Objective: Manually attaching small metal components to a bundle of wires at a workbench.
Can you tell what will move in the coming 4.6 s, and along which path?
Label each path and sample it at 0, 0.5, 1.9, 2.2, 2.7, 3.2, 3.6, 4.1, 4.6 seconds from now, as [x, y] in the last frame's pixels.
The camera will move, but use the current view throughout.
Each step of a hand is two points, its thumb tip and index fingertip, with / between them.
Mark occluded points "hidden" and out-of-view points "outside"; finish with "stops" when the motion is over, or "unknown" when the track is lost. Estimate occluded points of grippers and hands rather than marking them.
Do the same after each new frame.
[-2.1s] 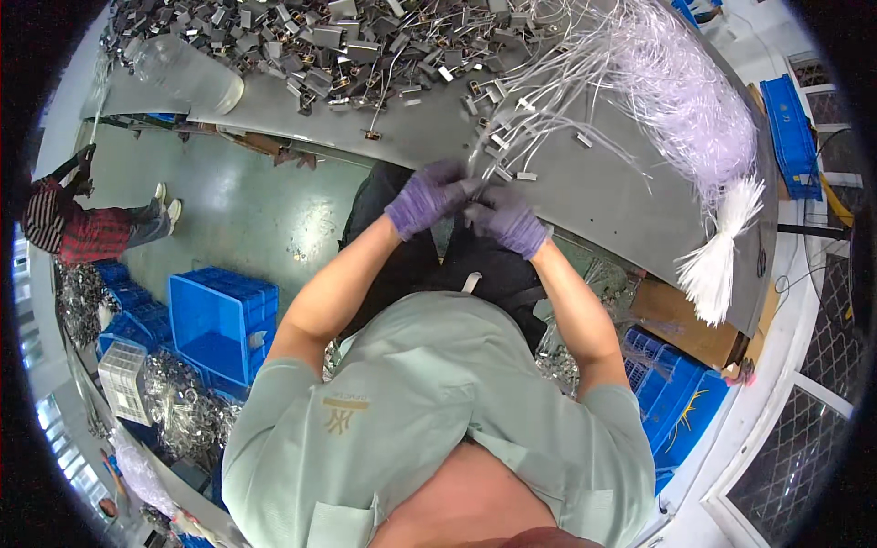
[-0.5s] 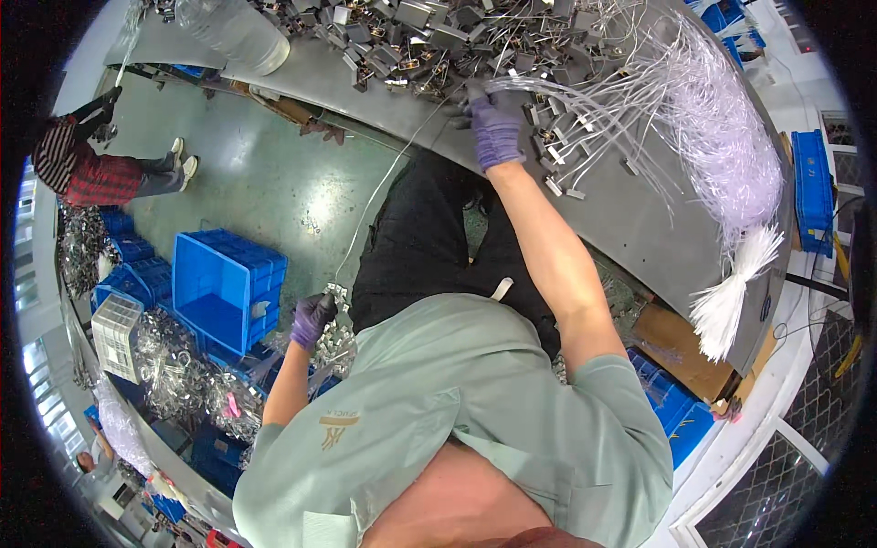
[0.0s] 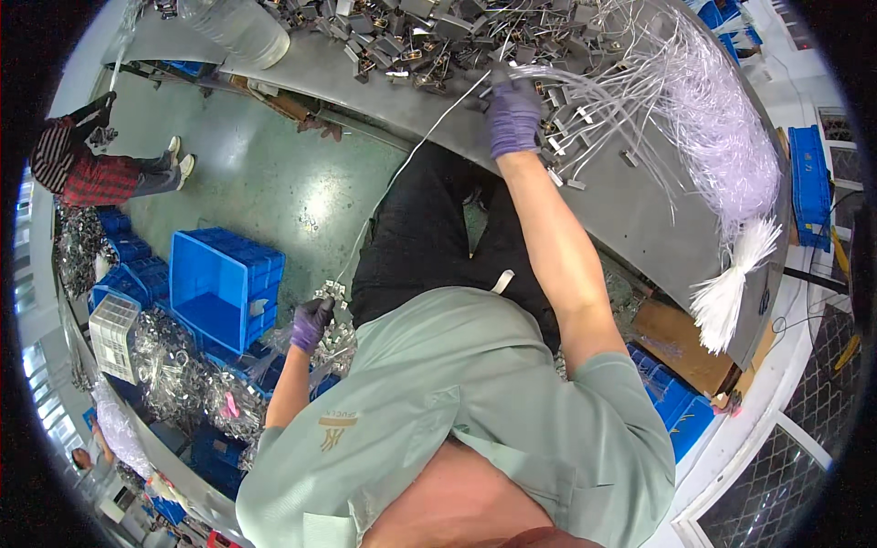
clear wire with metal end: [419, 142] [431, 139] [470, 131] [505, 100] [588, 139] [610, 195] [619, 190] [588, 133] [549, 134]
left hand: [331, 301]/[330, 318] [322, 291]/[318, 308] [353, 266]/[344, 281] [375, 241]/[368, 257] [463, 277]/[475, 263] [513, 241]/[528, 235] [516, 236]/[530, 224] [505, 159]/[518, 169] [468, 100]/[489, 111]
right hand: [494, 68]/[490, 70] [531, 60]/[517, 65] [540, 75]/[526, 79] [522, 101]/[516, 99] [697, 105]/[682, 97] [623, 169]/[624, 185] [645, 170]/[631, 174] [599, 127]/[589, 141] [540, 130]/[530, 141]

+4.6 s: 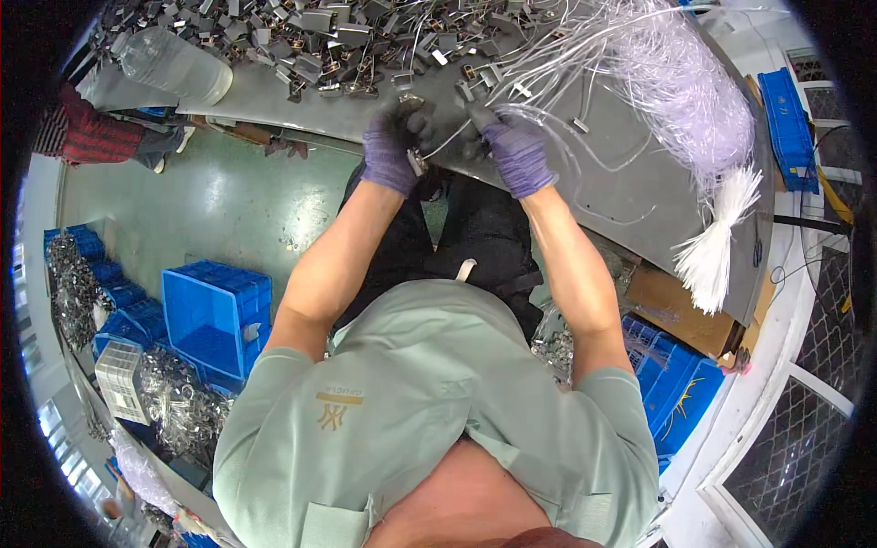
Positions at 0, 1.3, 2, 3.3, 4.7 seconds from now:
clear wire with metal end: [414, 55] [372, 136] [384, 129] [466, 133] [448, 98]
left hand: [394, 99]/[418, 105] [304, 283]/[307, 303] [300, 281]/[304, 303] [340, 214]/[335, 248] [368, 174]/[367, 187]
right hand: [472, 113]/[469, 126] [409, 58]/[409, 61] [437, 44]/[427, 49] [518, 65]/[513, 66] [425, 109]/[428, 120]

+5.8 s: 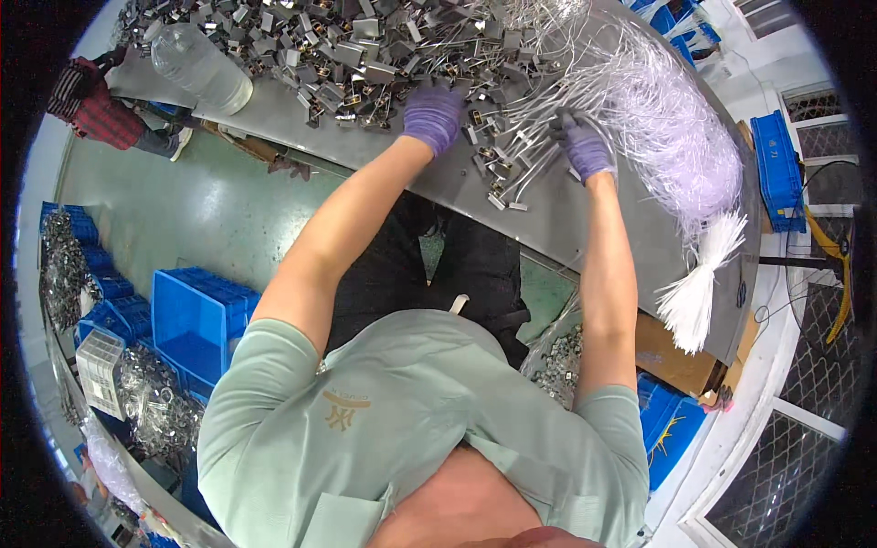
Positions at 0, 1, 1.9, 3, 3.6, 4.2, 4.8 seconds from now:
clear wire with metal end: hidden [394, 182] [411, 193] [472, 126] hidden hidden hidden
left hand: [460, 114]/[458, 88] [292, 294]/[287, 304] [303, 276]/[303, 282] [375, 215]/[379, 227] [443, 131]/[435, 116] [426, 144]/[421, 136] [353, 247]/[353, 232]
right hand: [559, 115]/[559, 112] [459, 115]/[458, 117] [534, 115]/[517, 105] [452, 154]/[449, 150] [573, 115]/[569, 106] [457, 130]/[451, 126] [429, 152]/[411, 145]

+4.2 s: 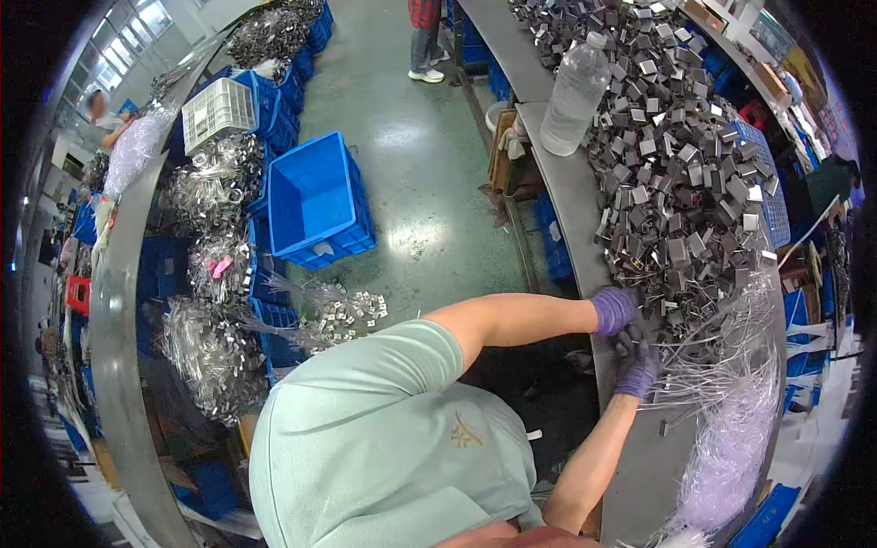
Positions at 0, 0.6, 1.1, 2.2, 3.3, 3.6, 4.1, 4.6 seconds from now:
clear wire with metal end: hidden [610, 295] [546, 286] [577, 296] [608, 345] [611, 338] [642, 354] [630, 397]
clear wire with metal end: hidden [618, 295] [553, 290] [582, 305] [612, 348] [687, 372] [724, 365] hidden
left hand: [620, 322]/[622, 314] [528, 333]/[534, 323] [408, 330]/[412, 325] [440, 340]/[443, 338] [436, 318]/[446, 315] [447, 307]/[455, 304] [472, 340]/[478, 337] [480, 345]/[496, 335]
right hand: [645, 337]/[643, 328] [613, 326]/[605, 307] [598, 314]/[593, 299] [460, 329]/[454, 323] [737, 350]/[732, 331] [789, 441]/[789, 435] [779, 454]/[781, 451] [728, 443]/[723, 427]

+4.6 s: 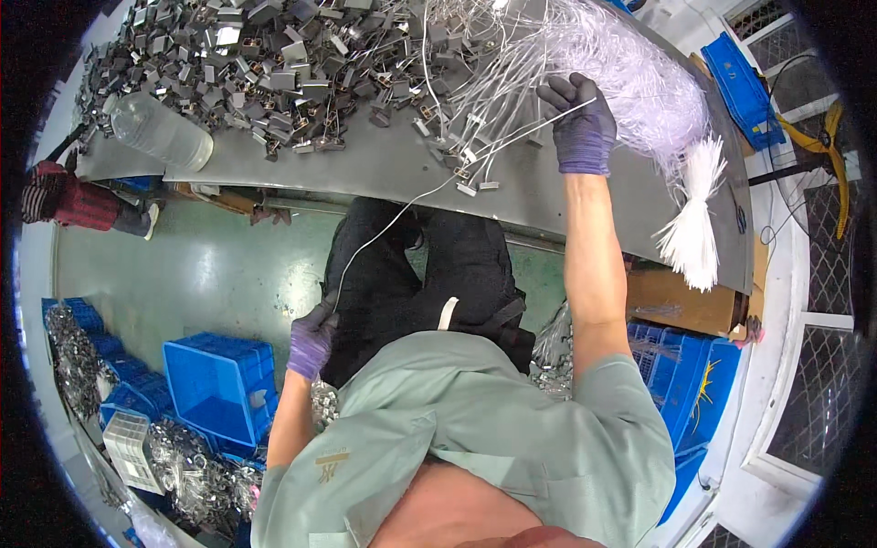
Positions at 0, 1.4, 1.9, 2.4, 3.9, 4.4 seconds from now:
left hand: [336, 317]/[334, 295] [384, 299]/[390, 273] [385, 281]/[390, 261] [370, 256]/[374, 244] [446, 111]/[442, 107] [463, 124]/[459, 116]
right hand: [587, 76]/[568, 75] [449, 148]/[443, 150] [409, 196]/[408, 196] [442, 178]/[437, 159] [545, 129]/[554, 115] [576, 113]/[574, 107]

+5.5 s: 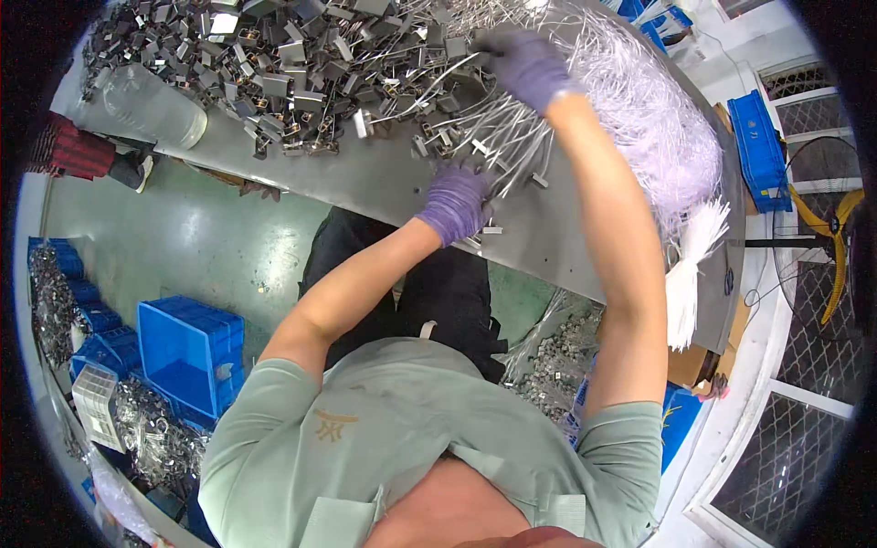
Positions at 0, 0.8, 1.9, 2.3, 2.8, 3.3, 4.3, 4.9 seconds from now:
bundle of clear wires with metal ends: [521, 130] [538, 125] [595, 187] [699, 172] [632, 97] [602, 120] [571, 107] [580, 114]
clear wire with metal end: [459, 63] [456, 91] hidden hidden hidden hidden hidden hidden
left hand: [496, 200]/[491, 176] [506, 167]/[495, 128] [502, 84]/[489, 70] [639, 78]/[616, 58] [716, 111]/[710, 65] [754, 101]/[730, 16] [604, 42]/[611, 21] [624, 42]/[616, 36]
right hand: [490, 57]/[485, 46] [542, 151]/[552, 148] [603, 155]/[602, 155] [717, 147]/[711, 130] [599, 68]/[614, 50] [583, 48]/[597, 10] [551, 240]/[558, 224] [661, 300]/[664, 308]

